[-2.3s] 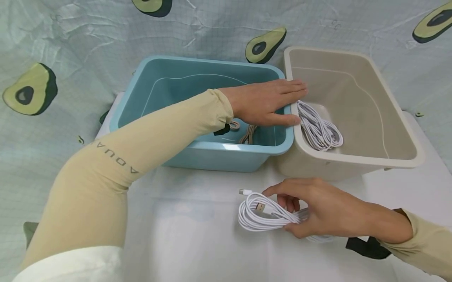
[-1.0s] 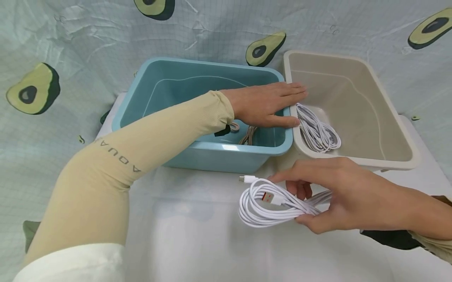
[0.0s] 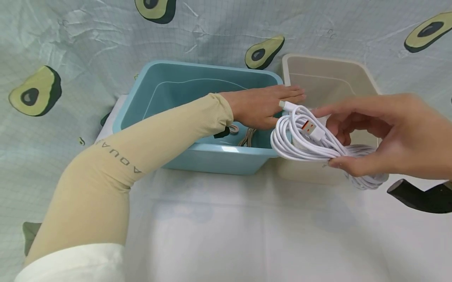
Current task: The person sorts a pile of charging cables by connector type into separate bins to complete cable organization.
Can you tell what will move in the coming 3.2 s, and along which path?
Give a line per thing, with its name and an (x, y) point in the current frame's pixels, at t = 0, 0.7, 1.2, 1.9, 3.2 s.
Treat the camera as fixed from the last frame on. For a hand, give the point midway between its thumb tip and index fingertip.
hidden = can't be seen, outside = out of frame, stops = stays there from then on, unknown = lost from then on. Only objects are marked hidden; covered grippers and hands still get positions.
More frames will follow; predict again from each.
coiled white USB charging cable: (328, 146) (348, 96) (348, 77) (334, 83) hidden
right hand: (322, 143) (343, 87) (343, 67) (327, 73) unknown

